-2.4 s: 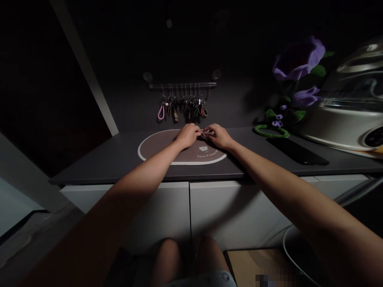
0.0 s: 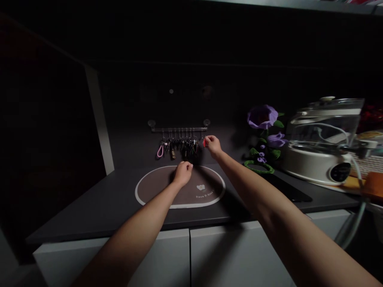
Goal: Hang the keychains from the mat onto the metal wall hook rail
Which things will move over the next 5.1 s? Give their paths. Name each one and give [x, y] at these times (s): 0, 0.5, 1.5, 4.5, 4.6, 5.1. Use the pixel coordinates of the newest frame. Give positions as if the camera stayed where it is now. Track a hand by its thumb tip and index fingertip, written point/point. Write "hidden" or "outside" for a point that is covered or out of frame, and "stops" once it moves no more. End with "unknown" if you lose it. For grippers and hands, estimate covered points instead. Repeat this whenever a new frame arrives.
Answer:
keychain with red tag: [205, 143] [203, 140] [201, 146] hidden hidden [199, 174]
keychain with pink loop: [160, 150] [160, 150] [160, 150] [162, 148] [165, 154] [164, 179]
bunch of dark keys: [189, 147] [189, 147] [189, 147] [188, 158] [189, 168] [191, 178]
left hand: [191, 165]/[192, 169] [191, 165]/[192, 169] [189, 162]/[187, 155] [175, 151]/[176, 151] [174, 157]/[174, 153] [161, 178]/[169, 171]
right hand: [204, 135]/[205, 139] [205, 134]/[204, 136] [206, 145]/[208, 140] [191, 145]/[195, 142] [190, 154]/[193, 149] [197, 172]/[192, 167]

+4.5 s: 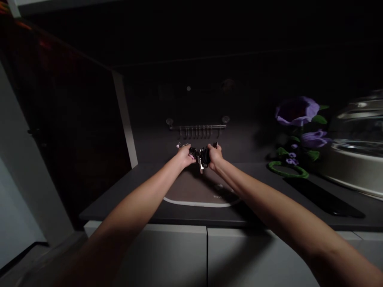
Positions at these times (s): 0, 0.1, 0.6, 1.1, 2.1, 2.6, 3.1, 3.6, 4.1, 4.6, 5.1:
keychain with pink loop: [180, 147] [183, 153] [182, 177] [176, 185] [176, 185] [176, 185] [181, 184] [177, 176] [175, 170] [176, 169] [176, 173]
bunch of dark keys: [205, 157] [206, 167] [209, 177] [217, 170] stops
left hand: [192, 149]/[193, 149] [191, 155]/[191, 152] [179, 175]/[186, 169] [179, 144]/[173, 164] [176, 161]/[176, 178] [188, 170]/[187, 171] [186, 179]/[187, 178] [183, 167]/[184, 168] [181, 162]/[182, 163] [181, 161]/[181, 165] [180, 165]/[180, 170]
right hand: [208, 144]/[213, 141] [207, 153]/[210, 148] [215, 172]/[210, 167] [196, 153]/[200, 170] [203, 161]/[203, 181] [197, 160]/[194, 157] [197, 170]/[193, 170] [196, 170]/[192, 169] [188, 166]/[188, 164] [188, 163]/[188, 164] [191, 160]/[191, 161]

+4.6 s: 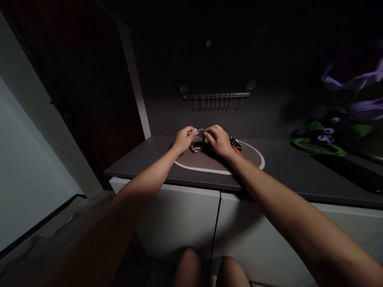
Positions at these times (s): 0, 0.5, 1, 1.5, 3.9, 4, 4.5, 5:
keychain with pink loop: [195, 132] [194, 138] [194, 147] [192, 145] [193, 118] stops
left hand: [197, 130]/[197, 135] [196, 135]/[195, 140] [203, 135]/[203, 135] [200, 130]/[198, 131] [185, 129]/[187, 132] [186, 130]/[188, 132] [196, 138]/[198, 136] [201, 143]/[203, 142]
right hand: [205, 133]/[204, 134] [208, 129]/[208, 132] [205, 130]/[205, 132] [202, 131]/[204, 132] [196, 110]/[197, 111] [198, 111]/[198, 111] [206, 123]/[204, 121] [209, 141]/[205, 139]

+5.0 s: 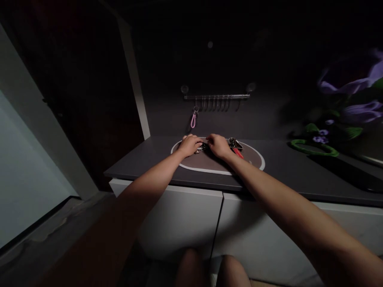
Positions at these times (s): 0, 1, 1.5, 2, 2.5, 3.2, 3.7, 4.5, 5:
keychain with brown fob: hidden [189, 151] [189, 150] [193, 148] [193, 148] [193, 146] [196, 130] [198, 119] [199, 120]
left hand: [201, 144]/[203, 142] [197, 136]/[199, 139] [198, 136]/[199, 138] [203, 137]/[203, 136] [204, 134]/[203, 134] [201, 130]/[200, 131] [193, 124]/[194, 127] [187, 126]/[189, 129] [186, 126]/[189, 129]
right hand: [209, 141]/[205, 140] [204, 140]/[203, 140] [206, 135]/[206, 136] [209, 131]/[208, 133] [207, 131]/[205, 133] [205, 131]/[206, 133] [206, 117]/[206, 119] [204, 105]/[202, 108] unknown

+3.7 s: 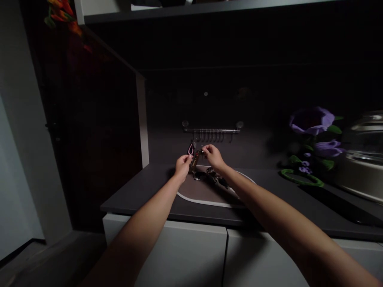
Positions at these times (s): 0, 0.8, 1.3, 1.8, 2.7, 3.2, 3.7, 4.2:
keychain with brown fob: [196, 161] [196, 149] stops
left hand: [192, 154]/[193, 157] [186, 156]/[188, 158] [185, 156]/[188, 158] [188, 159]/[190, 160] [194, 170]/[197, 170] [193, 172]/[194, 174] [192, 167]/[192, 170] [196, 164]/[196, 165]
right hand: [203, 148]/[203, 150] [201, 137]/[199, 139] unknown

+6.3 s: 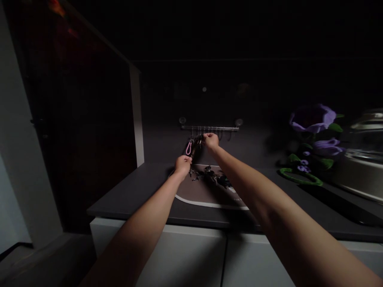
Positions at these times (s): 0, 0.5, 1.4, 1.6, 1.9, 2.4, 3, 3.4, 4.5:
small metal keyring with keys: [194, 175] [194, 175] [194, 175] [194, 175] [194, 175] [194, 177] [194, 175] [194, 172] [197, 165]
left hand: [191, 159]/[192, 161] [191, 159]/[192, 161] [189, 159]/[190, 160] [188, 161]/[190, 162] [188, 167]/[190, 166] [192, 173]/[190, 172] [187, 169]/[189, 169] [189, 164]/[191, 164] [190, 159]/[193, 160]

